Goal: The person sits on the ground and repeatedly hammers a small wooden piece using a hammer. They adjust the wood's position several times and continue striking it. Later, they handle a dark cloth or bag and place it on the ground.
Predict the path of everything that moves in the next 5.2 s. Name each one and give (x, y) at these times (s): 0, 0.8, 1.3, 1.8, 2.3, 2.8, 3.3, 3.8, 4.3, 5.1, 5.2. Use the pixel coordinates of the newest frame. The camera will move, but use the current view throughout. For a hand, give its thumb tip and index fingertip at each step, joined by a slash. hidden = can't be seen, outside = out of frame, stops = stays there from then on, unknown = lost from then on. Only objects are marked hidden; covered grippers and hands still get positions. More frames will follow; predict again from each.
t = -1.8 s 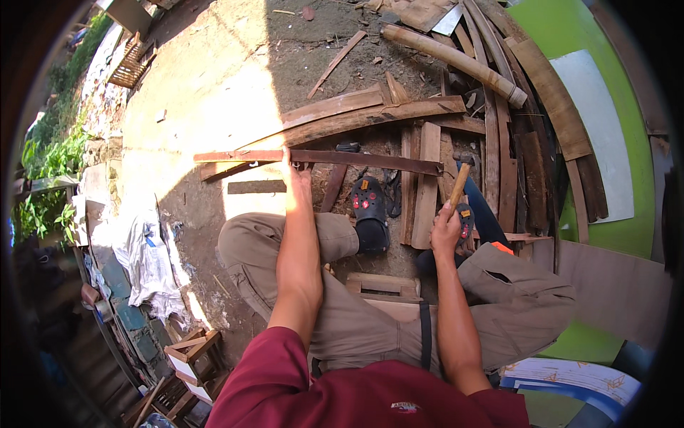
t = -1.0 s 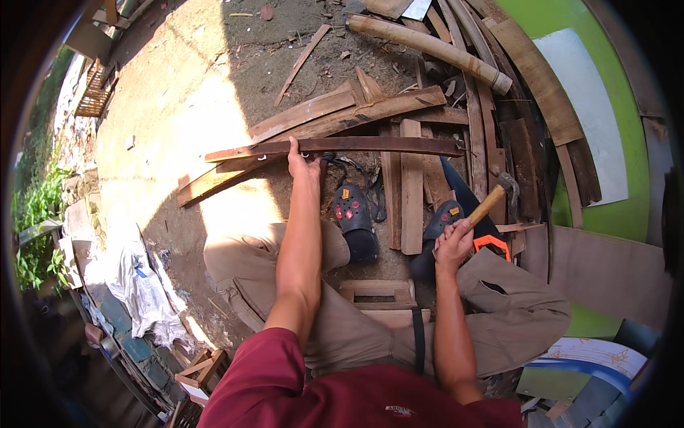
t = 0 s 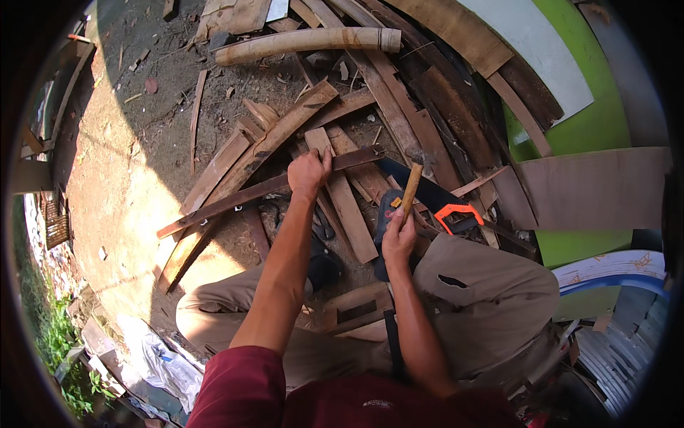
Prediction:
claw hammer with wooden handle: (411, 189) (401, 186) (422, 180) (408, 191) (418, 183) (413, 192) (419, 189) (436, 176) (396, 189) (404, 182) (399, 183)
left hand: (328, 149)/(316, 161) (325, 154)/(316, 160) (322, 156)/(314, 161) (324, 156)/(314, 160) (322, 156)/(313, 158) (322, 156)/(313, 157) (320, 156)/(311, 158) (318, 154)/(310, 156) (317, 153)/(309, 154) (316, 145)/(306, 152) (318, 140)/(307, 150)
right hand: (398, 209)/(394, 214) (401, 204)/(400, 207) (411, 201)/(409, 202) (408, 203)/(404, 206) (407, 199)/(402, 206) (405, 200)/(403, 202) (409, 207)/(403, 216) (421, 196)/(405, 210) (393, 207)/(389, 216) (399, 199)/(384, 215) (393, 202)/(379, 217)

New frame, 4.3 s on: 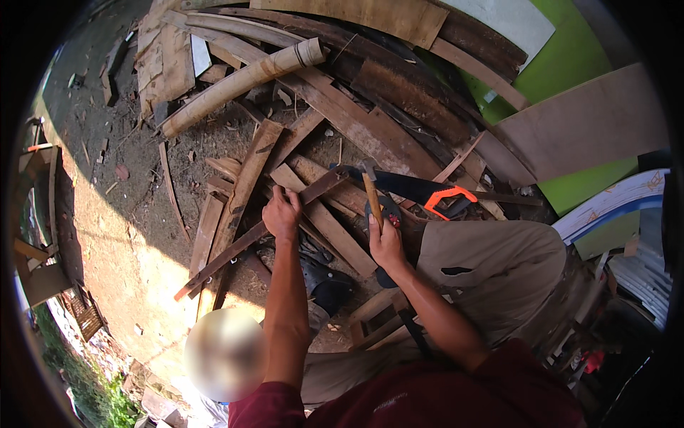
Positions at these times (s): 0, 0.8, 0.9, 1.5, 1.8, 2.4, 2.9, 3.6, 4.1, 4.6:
long dark wooden beam with nails: (260, 229) (256, 229) (254, 226) (244, 246) (279, 337) (341, 399) (323, 420) (239, 292) (217, 287) (263, 309)
claw hammer with wooden handle: (373, 199) (378, 190) (373, 192) (374, 220) (354, 349) (497, 405) (468, 410) outside (489, 416) hidden
left hand: (288, 190)/(281, 193) (283, 182)/(278, 191) (283, 178)/(279, 189) (247, 208)/(245, 211) (265, 279)/(271, 256) (363, 338)/(371, 291) (313, 424)/(289, 375) (280, 297)/(232, 283) (267, 306)/(219, 294) (302, 320)/(256, 317)
right hand: (374, 219)/(375, 226) (378, 209)/(370, 228) (373, 213)/(366, 230) (336, 266)/(348, 255) (343, 413)/(327, 344) outside/(439, 397) outside/(399, 391) outside/(468, 425) (491, 400)/(507, 343) outside/(526, 381)

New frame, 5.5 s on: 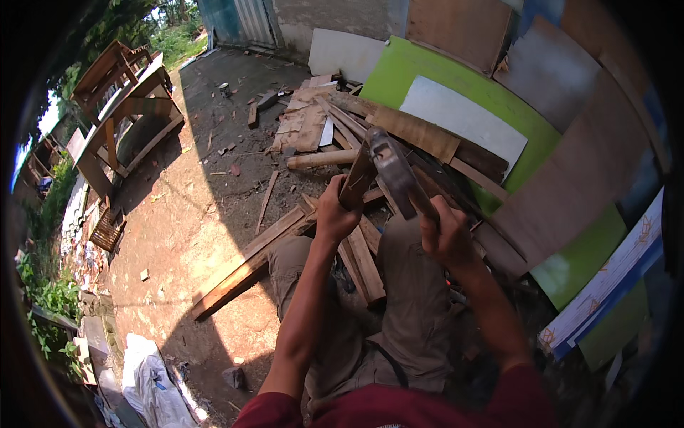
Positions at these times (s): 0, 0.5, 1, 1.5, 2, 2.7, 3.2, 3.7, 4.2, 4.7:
long dark wooden beam with nails: (357, 179) (360, 169) (374, 179) (362, 172) (356, 174) (359, 175) (389, 183) (380, 182) (391, 191) (350, 197)
claw hammer with wooden handle: (411, 190) (411, 161) (430, 181) (440, 161) (410, 173) (430, 162) (438, 176) (429, 176) (449, 179) (439, 179)
left hand: (358, 196)/(348, 177) (362, 194)/(352, 174) (372, 199)/(363, 179) (361, 198)/(353, 179) (358, 198)/(351, 179) (358, 200)/(349, 180) (376, 207)/(370, 185) (375, 204)/(370, 183) (384, 216)/(379, 194) (352, 223)/(348, 207)
right hand: (421, 208)/(428, 205) (421, 196)/(429, 194) (431, 211)/(438, 203) (442, 195)/(446, 199) (419, 210)/(431, 207) (435, 203)/(442, 207) (442, 203)/(451, 207) (435, 204)/(446, 208) (452, 201)/(459, 217) (436, 203)/(433, 225)

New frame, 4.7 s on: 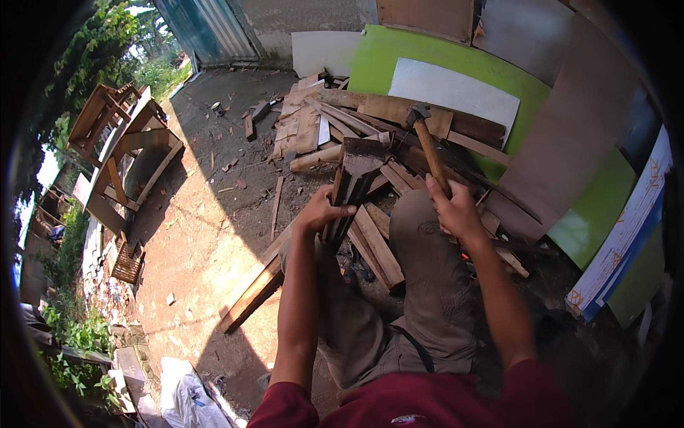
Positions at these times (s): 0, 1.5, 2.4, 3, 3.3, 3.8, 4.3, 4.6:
long dark wooden beam with nails: (351, 187) (322, 171) (334, 168) (336, 166) (337, 162) (340, 171) (343, 167) (346, 168)
claw hammer with wooden handle: (431, 153) (380, 49) (389, 141) (397, 89) (375, 139) (388, 137) (452, 81) (436, 96)
left hand: (356, 211)/(351, 197) (308, 182)/(315, 180) (322, 184)/(325, 182) (314, 181)/(322, 176) (320, 177)/(328, 175) (322, 184)/(331, 178) (323, 181)/(329, 177) (328, 181)/(331, 178)
right hand: (431, 178)/(434, 199) (396, 80)/(423, 127) (401, 172)/(433, 197) (424, 88)/(437, 137) (399, 143)/(413, 183) (420, 147)/(431, 189) (480, 112)/(476, 156) (469, 123)/(481, 167)

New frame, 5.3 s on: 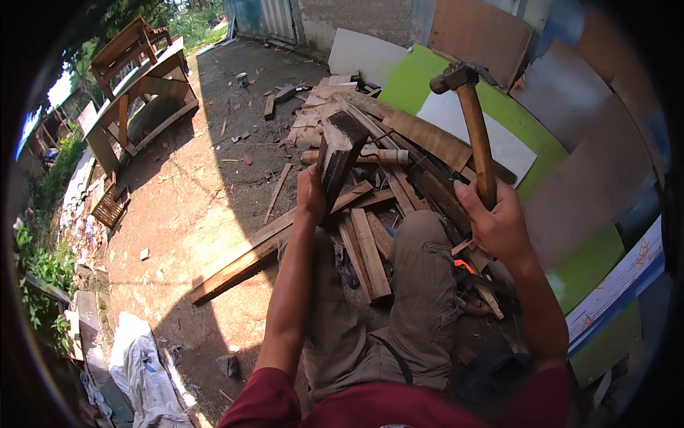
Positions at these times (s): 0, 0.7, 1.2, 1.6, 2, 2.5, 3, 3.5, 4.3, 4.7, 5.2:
long dark wooden beam with nails: (337, 160) (328, 205) (351, 184) (347, 166) (353, 200) (363, 219) (394, 198) (391, 223) stops
claw hammer with wooden handle: (478, 136) (398, 131) (456, 105) (409, 114) (403, 165) (443, 191) (480, 295) (450, 311) (460, 326) stops
black plastic bag: (492, 377) (492, 377) (492, 377) (492, 377) (492, 377) (492, 377) (492, 377) (492, 377) (481, 369) (477, 378) (475, 378)
left hand: (313, 167)/(325, 173) (326, 224)/(325, 202) (353, 226)/(334, 190) (343, 183)/(323, 153) (326, 205)/(349, 216) (367, 213)/(372, 214) (406, 198)/(404, 207) (423, 235)/(416, 243) (458, 278)/(456, 266) (458, 270)/(453, 259) (443, 263)/(437, 254)
right hand: (462, 184)/(469, 198) (382, 166)/(393, 189) (423, 130)/(427, 152) (384, 149)/(389, 162) (385, 193)/(394, 204) (432, 212)/(424, 220) (467, 302)/(464, 307) (439, 317)/(441, 321) (463, 351)/(466, 349) (447, 378)/(449, 379) (447, 386)/(453, 381)

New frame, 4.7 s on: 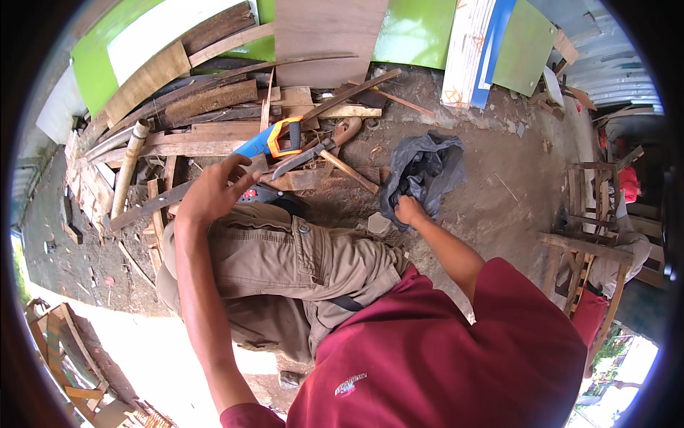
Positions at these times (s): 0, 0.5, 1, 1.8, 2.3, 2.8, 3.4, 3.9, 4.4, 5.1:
black plastic bag: (423, 177) (420, 183) (424, 181) (419, 183) (433, 195) (318, 229) (293, 238) (295, 247) (285, 257) (422, 194)
left hand: (257, 173)/(246, 163) (243, 179)/(233, 173) (229, 189)/(220, 189) (226, 191)/(217, 191) (307, 170)/(295, 154) (264, 222)/(251, 195) (251, 237)/(242, 215) (252, 246)/(244, 205) (237, 260)/(212, 199) (298, 211)/(293, 179)
right hand: (397, 207)/(401, 203) (405, 213)/(405, 204) (390, 211)/(423, 184) (445, 151)/(452, 146) (461, 142)/(459, 148) (392, 173)/(371, 166) (358, 197)/(339, 183) (374, 196)/(353, 182) (379, 202)/(355, 172) (392, 192)/(393, 177)

